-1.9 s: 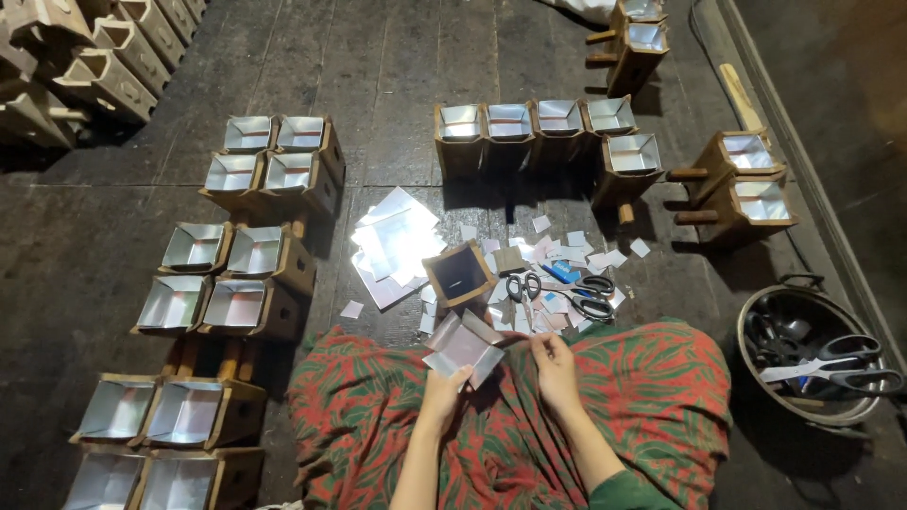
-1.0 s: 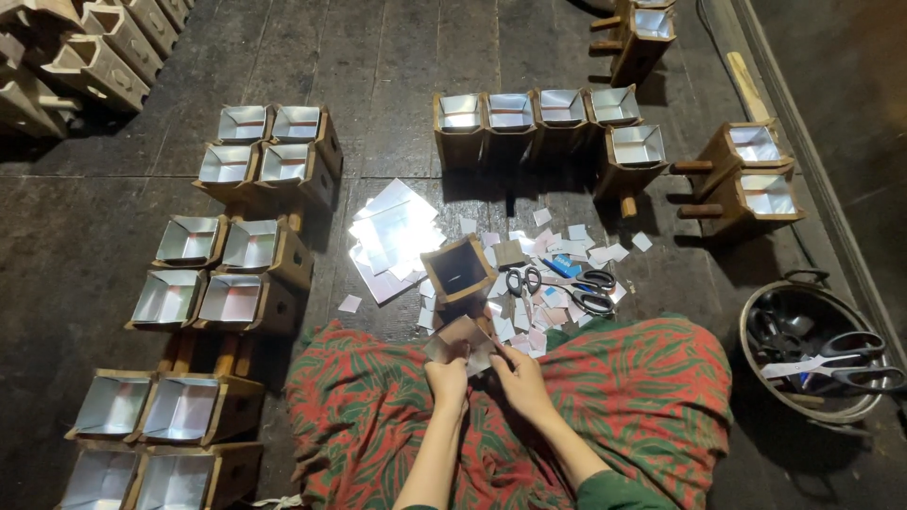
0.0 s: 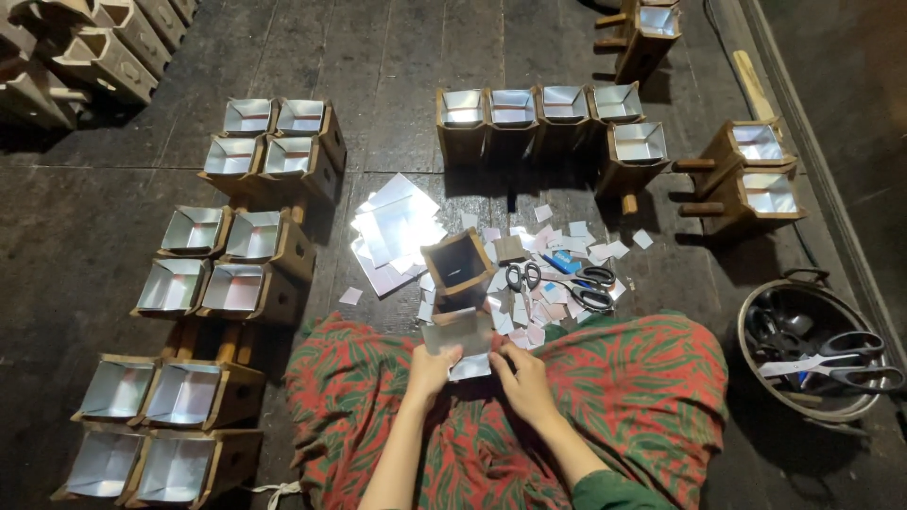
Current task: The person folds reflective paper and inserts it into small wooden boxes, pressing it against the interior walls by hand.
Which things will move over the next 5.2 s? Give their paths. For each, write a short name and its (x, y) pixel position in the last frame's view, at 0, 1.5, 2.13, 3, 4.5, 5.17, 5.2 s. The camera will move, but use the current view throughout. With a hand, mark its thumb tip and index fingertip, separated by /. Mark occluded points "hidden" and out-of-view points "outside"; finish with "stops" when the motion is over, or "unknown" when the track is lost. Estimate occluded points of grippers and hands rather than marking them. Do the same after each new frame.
folded reflective paper liner: (459, 341) (460, 343) (455, 321) (383, 314) (401, 319) (460, 358) (458, 358)
left hand: (466, 347)/(456, 345) (476, 345)/(468, 349) (454, 331)/(445, 341) (389, 313)/(385, 329) (394, 333)/(395, 314) (455, 356)/(452, 352) (455, 354)/(452, 351)
right hand: (492, 355)/(494, 362) (493, 356)/(495, 375) (537, 343)/(523, 353) (505, 393)/(508, 407) (534, 367)/(522, 369) (490, 371)/(499, 386) (489, 370)/(500, 387)

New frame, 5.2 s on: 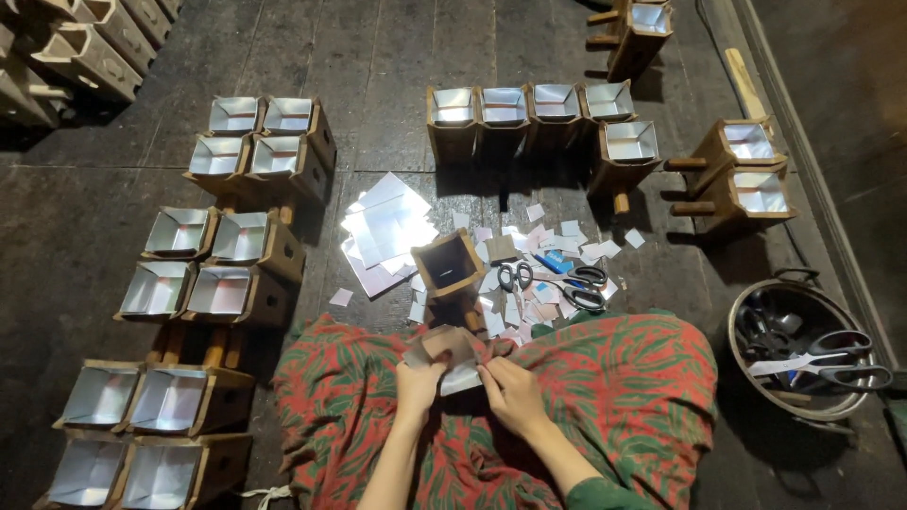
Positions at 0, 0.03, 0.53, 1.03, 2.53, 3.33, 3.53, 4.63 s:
folded reflective paper liner: (451, 357) (449, 357) (443, 357) (454, 357) (409, 347) (406, 363) (407, 357) (419, 359)
wooden box with peg handle: (448, 271) (448, 271) (448, 271) (448, 271) (448, 271) (449, 281) (456, 288) (484, 315)
left hand: (447, 354)/(443, 351) (446, 353)/(443, 350) (442, 360)/(437, 371) (429, 360)/(432, 356) (391, 344)/(380, 319) (357, 364)/(372, 349) (352, 359)/(374, 344) (371, 364)/(385, 345)
right hand: (481, 370)/(491, 385) (480, 369)/(491, 386) (480, 371)/(482, 385) (483, 377)/(500, 399) (472, 389)/(477, 389) (456, 310)/(472, 290) (465, 303)/(478, 292) (486, 303)/(476, 292)

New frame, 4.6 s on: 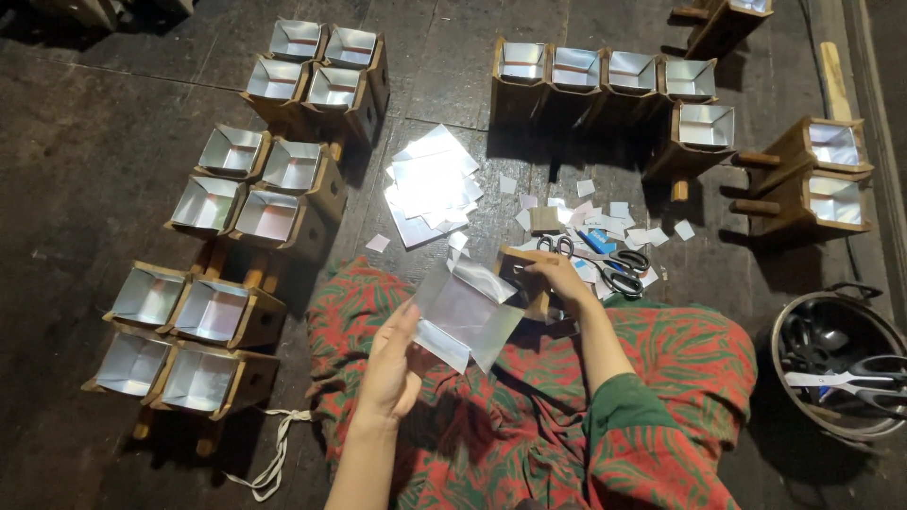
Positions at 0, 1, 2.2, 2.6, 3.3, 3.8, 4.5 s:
folded reflective paper liner: (463, 312) (471, 304) (513, 268) (512, 269) (509, 272) (510, 271) (520, 265)
wooden box with peg handle: (527, 280) (514, 270) (514, 270) (514, 270) (509, 273) stops
left hand: (417, 309)/(430, 293) (431, 285)/(443, 287) (493, 256)/(488, 250) (489, 257)/(482, 247) (489, 264)/(485, 258) (487, 260)/(485, 257) (504, 275)/(493, 243)
right hand: (527, 270)/(517, 258) (561, 256)/(557, 248) (543, 262)/(544, 266) (543, 272)/(546, 274) (529, 262)/(545, 262) (528, 265)/(551, 254) (506, 269)/(524, 250)

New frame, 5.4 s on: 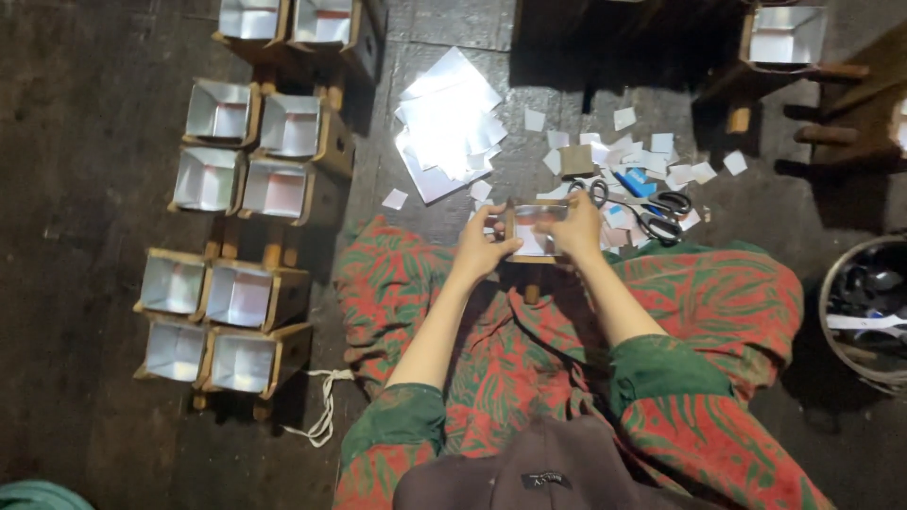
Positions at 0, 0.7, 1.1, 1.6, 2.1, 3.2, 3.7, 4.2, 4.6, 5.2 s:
folded reflective paper liner: (534, 232) (532, 231) (527, 229) (534, 251) (517, 238) (512, 228) (519, 230) (533, 224) (554, 231) (617, 339)
wooden box with peg handle: (534, 238) (531, 236) (526, 234) (532, 232) (517, 240) (513, 232) (520, 234) (536, 226) (556, 231) (615, 345)
left hand: (521, 242)/(503, 208) (540, 254)/(499, 204) (539, 257)/(497, 210) (521, 267)/(492, 223) (538, 267)/(487, 216) (528, 195)/(514, 186) (530, 196)/(519, 188) (546, 186)/(525, 185) (530, 185)/(520, 144) (541, 340)/(592, 232)
right hand: (535, 227)/(564, 200) (536, 246)/(558, 205) (533, 235)/(557, 201) (553, 231)/(558, 198) (523, 253)/(546, 184) (526, 200)/(532, 194) (525, 205)/(535, 194) (542, 229)/(551, 211) (592, 205)/(603, 197) (743, 347)/(733, 309)

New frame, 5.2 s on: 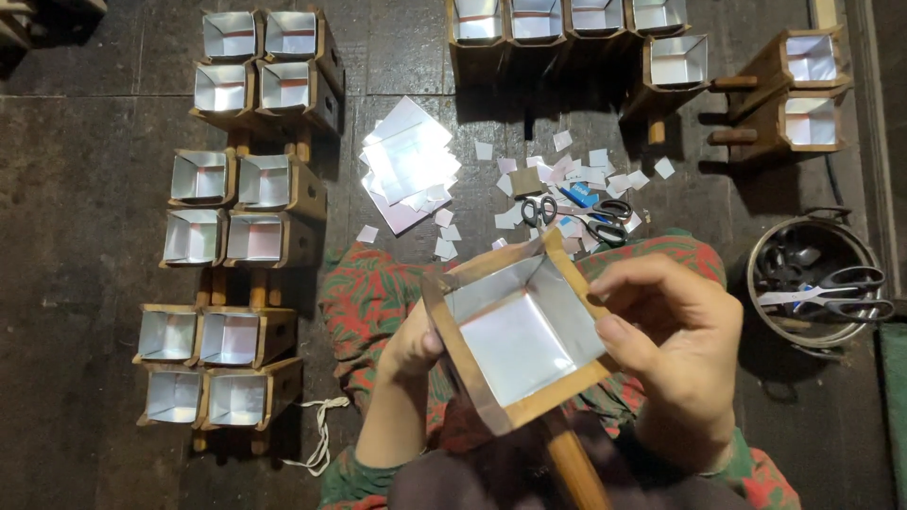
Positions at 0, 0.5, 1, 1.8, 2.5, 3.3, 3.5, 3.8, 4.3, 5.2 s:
folded reflective paper liner: (522, 330) (525, 391) (544, 411) (550, 332) (773, 173) (821, 176) (830, 180) (801, 180) stops
wooden box with peg handle: (522, 336) (529, 397) (547, 412) (540, 338) (758, 179) (798, 184) (808, 188) (781, 188) stops
wooden box with peg handle: (666, 79) (666, 79) (666, 79) (666, 79) (666, 79) (666, 79) (666, 79) (666, 79) (666, 79) (564, 132)
folded reflective paper liner: (677, 61) (677, 61) (677, 61) (677, 61) (677, 61) (677, 61) (677, 61) (677, 61) (677, 61) (577, 109)
left hand: (460, 338)/(509, 247) (432, 372)/(553, 286) (425, 446)/(537, 307) (473, 380)/(519, 270) (509, 282)/(491, 255) (427, 282)/(429, 281) (427, 282)/(429, 282) (425, 280)/(428, 281) (443, 282)/(445, 281) (447, 282)/(444, 279)
right hand: (598, 323)/(599, 296) (623, 361)/(626, 361) (612, 334)/(608, 333) (575, 373)/(557, 291) (684, 206)/(680, 216) (750, 181)/(755, 228) (758, 189)/(760, 233) (733, 186)/(739, 219) (663, 150)/(699, 150) (553, 185)/(551, 190)

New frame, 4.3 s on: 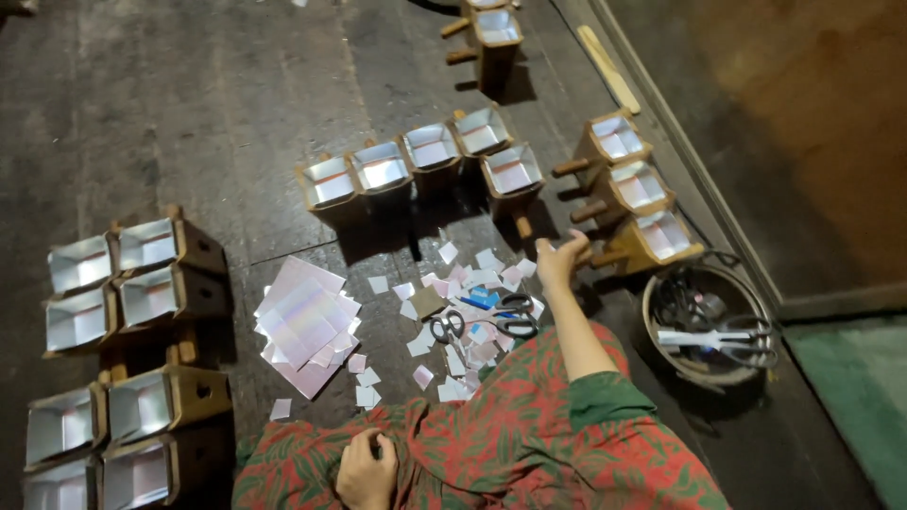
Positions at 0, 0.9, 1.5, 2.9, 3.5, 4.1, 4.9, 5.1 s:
wooden box with peg handle: (513, 184) (447, 254) (393, 369) (376, 386) stops
folded reflective paper liner: (512, 170) (447, 239) (377, 373) (340, 403) (465, 487) (390, 477) (397, 468) (396, 464)
left hand: (376, 436)/(379, 434) (379, 438)/(375, 436) (379, 442)/(377, 443) (391, 443)/(381, 442) (419, 463)/(397, 436) (415, 469)/(406, 453) (419, 458)/(413, 451) (413, 459)/(406, 448)
right hand: (541, 243)/(571, 234) (456, 302)/(455, 307) (402, 413)/(410, 408) (349, 407)/(353, 359) (467, 491)/(500, 441) outside (472, 477)/(448, 439) (510, 271)/(499, 272)

